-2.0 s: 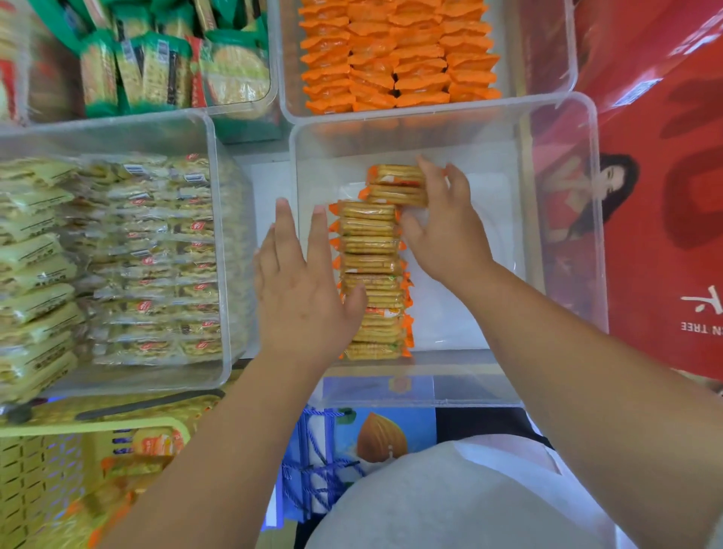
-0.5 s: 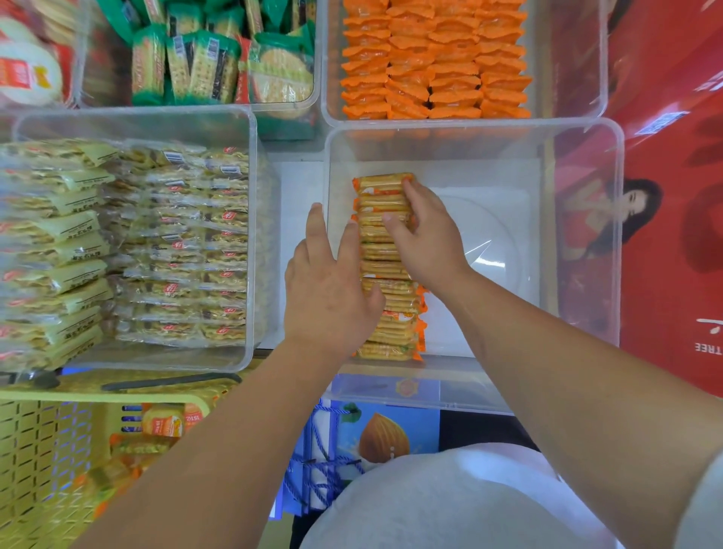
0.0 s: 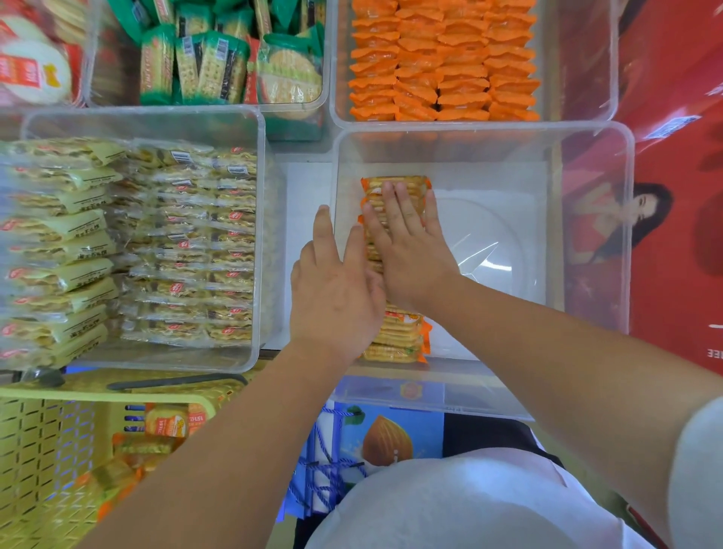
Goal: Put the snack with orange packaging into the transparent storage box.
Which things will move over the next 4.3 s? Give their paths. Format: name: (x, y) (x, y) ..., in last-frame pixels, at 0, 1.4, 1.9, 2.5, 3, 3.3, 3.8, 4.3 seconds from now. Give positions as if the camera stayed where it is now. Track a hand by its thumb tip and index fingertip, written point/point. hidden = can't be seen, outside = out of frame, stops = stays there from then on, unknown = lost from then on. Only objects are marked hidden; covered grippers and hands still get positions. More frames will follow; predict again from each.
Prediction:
left hand: (372, 271)/(353, 222) (362, 270)/(351, 218) (360, 270)/(350, 219) (360, 271)/(351, 219) (339, 357)/(313, 299) (233, 503)/(198, 437) (125, 491)/(124, 433) (147, 531)/(170, 462)
right hand: (359, 259)/(371, 201) (403, 300)/(412, 287) (388, 265)/(391, 253) (384, 218)/(401, 183) (366, 291)/(376, 230) (353, 293)/(361, 244) (195, 524)/(188, 468) (211, 515)/(199, 465)

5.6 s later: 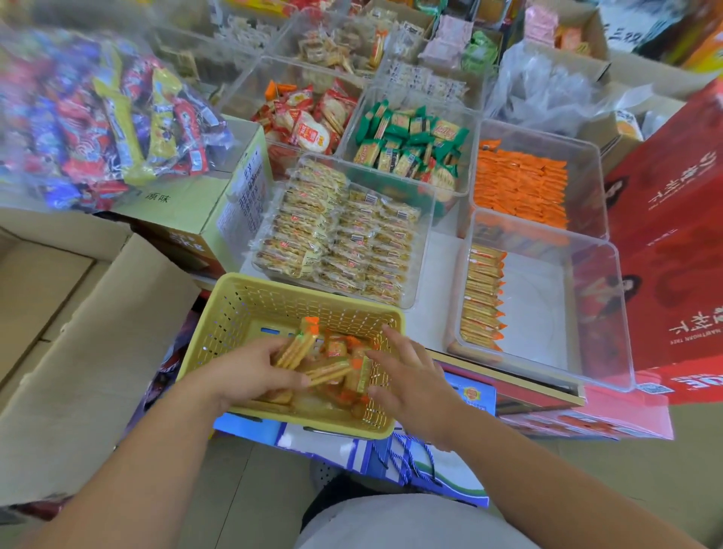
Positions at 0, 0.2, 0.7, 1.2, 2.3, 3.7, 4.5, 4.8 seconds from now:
bunch of orange cracker packets: (308, 359) (310, 328) (454, 349) (521, 343) (507, 318) (486, 356) (504, 340) (520, 345)
left hand: (309, 387)/(311, 367) (334, 359)/(322, 335) (487, 352)/(460, 336) (562, 362)/(525, 353) (558, 366)/(531, 321) (509, 355)/(447, 311) (370, 354)/(365, 335) (295, 364)/(293, 334)
right hand: (367, 385)/(363, 348) (381, 346)/(376, 321) (498, 336)/(478, 335) (577, 327)/(558, 323) (545, 323)/(530, 303) (513, 355)/(504, 330) (505, 341)/(506, 321) (405, 379)/(399, 352)

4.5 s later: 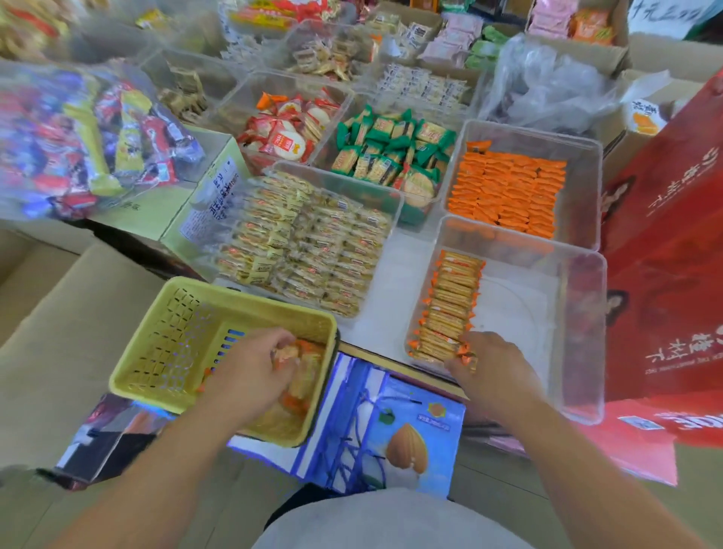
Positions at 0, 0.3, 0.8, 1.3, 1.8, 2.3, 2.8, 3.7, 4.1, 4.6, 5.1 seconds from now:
bunch of orange cracker packets: (469, 357) (486, 366) stops
bunch of orange cracker packets: (282, 358) (282, 358) (248, 379) (241, 379) (240, 381) (252, 353) (288, 359) (304, 369) (419, 365) (491, 364) (491, 328)
left hand: (296, 363)/(295, 344) (237, 368)/(244, 338) (239, 389)/(251, 356) (233, 375)/(227, 375) (227, 397)/(238, 372) (252, 371)/(256, 360) (299, 371)/(296, 368) (307, 386)/(320, 369) (434, 369)/(441, 361) (529, 399)/(522, 374) (507, 368)/(469, 306)
right hand: (446, 359)/(456, 338) (319, 392)/(322, 363) (311, 406)/(297, 380) (315, 405)/(308, 381) (316, 405)/(305, 382) (313, 403)/(299, 382) (311, 401)/(296, 387) (339, 367)/(329, 377) (436, 362)/(431, 384) (485, 379)/(463, 364) (480, 341)/(475, 322)

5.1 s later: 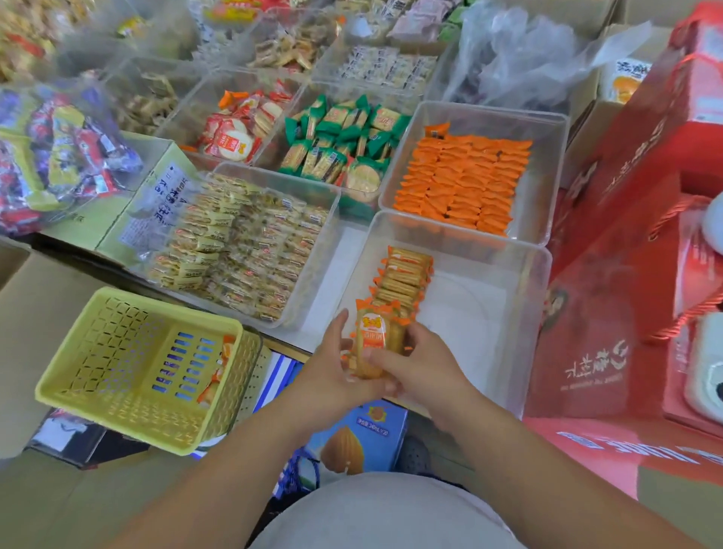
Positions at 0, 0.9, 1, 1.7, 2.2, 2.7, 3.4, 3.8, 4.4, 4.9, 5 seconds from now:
bunch of orange cracker packets: (378, 338) (435, 335) (434, 335) (422, 338) (413, 333) (426, 341) stops
bunch of orange cracker packets: hidden hidden hidden hidden hidden (184, 389) (186, 393) (183, 391) (179, 405) (162, 408) (151, 396)
left hand: (394, 382)/(369, 313) (357, 374)/(324, 326) (356, 374)/(328, 328) (359, 369)/(322, 327) (254, 375)/(250, 355) (217, 351)/(216, 340) (242, 386)/(246, 384) (208, 404)/(233, 380) (204, 420)/(226, 393) (192, 421)/(215, 397) (185, 408)/(207, 389)
right hand: (364, 353)/(375, 331) (435, 333)/(450, 315) (445, 337)/(446, 313) (404, 346)/(430, 310) (383, 342)/(411, 308) (214, 388)/(237, 353) (225, 399)/(229, 372) (228, 397)/(226, 373) (224, 397)/(229, 372) (219, 396)/(226, 373) (212, 398)/(234, 368)

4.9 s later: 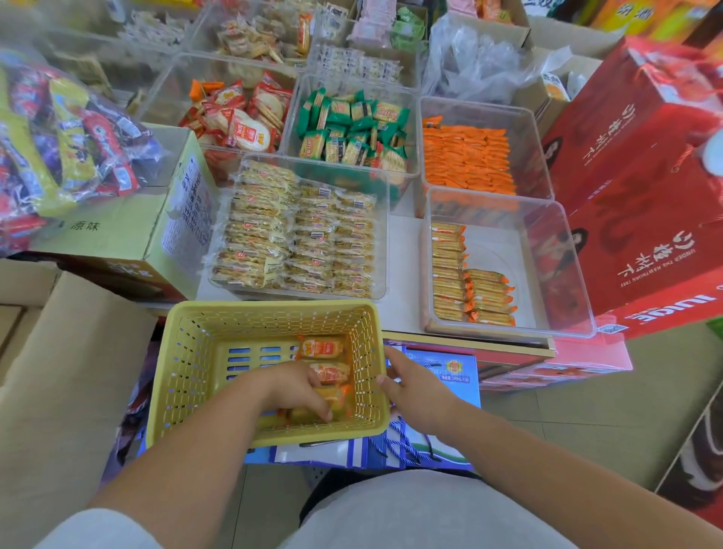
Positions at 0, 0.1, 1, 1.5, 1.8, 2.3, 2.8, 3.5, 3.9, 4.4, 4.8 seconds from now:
bunch of orange cracker packets: (324, 402) (324, 387) (503, 297) (501, 271) (499, 238) (479, 249) (477, 257) (478, 259) (491, 255) (485, 258) (485, 258)
left hand: (334, 414)/(321, 394) (332, 400)/(321, 384) (482, 284)/(484, 288) (474, 276)/(476, 278) (464, 267)/(427, 255) (462, 300)/(419, 276) (465, 306)/(418, 278) (465, 308)/(416, 275) (464, 310)/(442, 282) (327, 351)/(319, 331) (334, 384)/(328, 354)
right hand: (376, 372)/(365, 352) (373, 375)/(370, 345) (482, 296)/(475, 303) (493, 288)/(469, 273) (485, 259)/(484, 239) (474, 258)/(473, 237) (466, 270)/(468, 245) (457, 266)/(467, 236) (468, 271)/(476, 248) (412, 327)/(408, 305) (376, 370)/(374, 371)

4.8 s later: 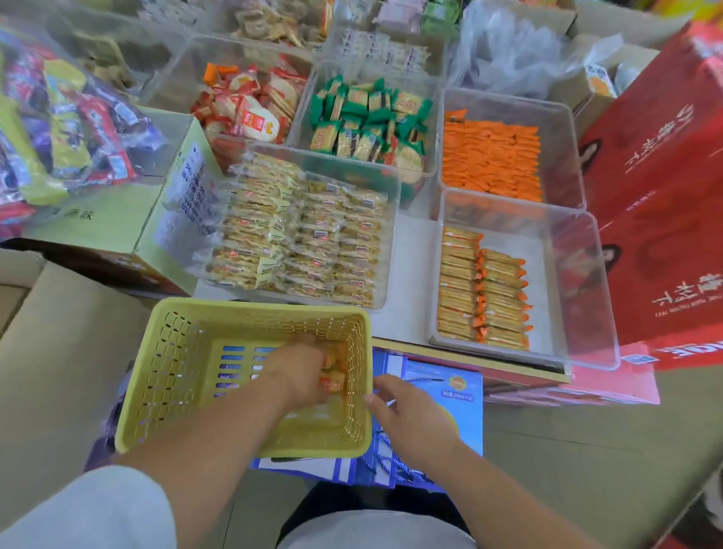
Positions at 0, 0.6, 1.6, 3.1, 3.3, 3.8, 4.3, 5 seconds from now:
pair of orange cracker packets: (329, 370) (319, 402) (398, 356) (512, 241) (501, 244) stops
left hand: (325, 394)/(322, 360) (317, 416)/(314, 393) (396, 337)/(402, 329) (474, 316)/(442, 259) stops
right hand: (364, 389)/(364, 388) (366, 391)/(364, 392) (418, 339)/(411, 350) (525, 258)/(522, 239) (516, 253)/(508, 234) (501, 242)/(515, 238) (498, 241)/(516, 250) (481, 256)/(483, 242)

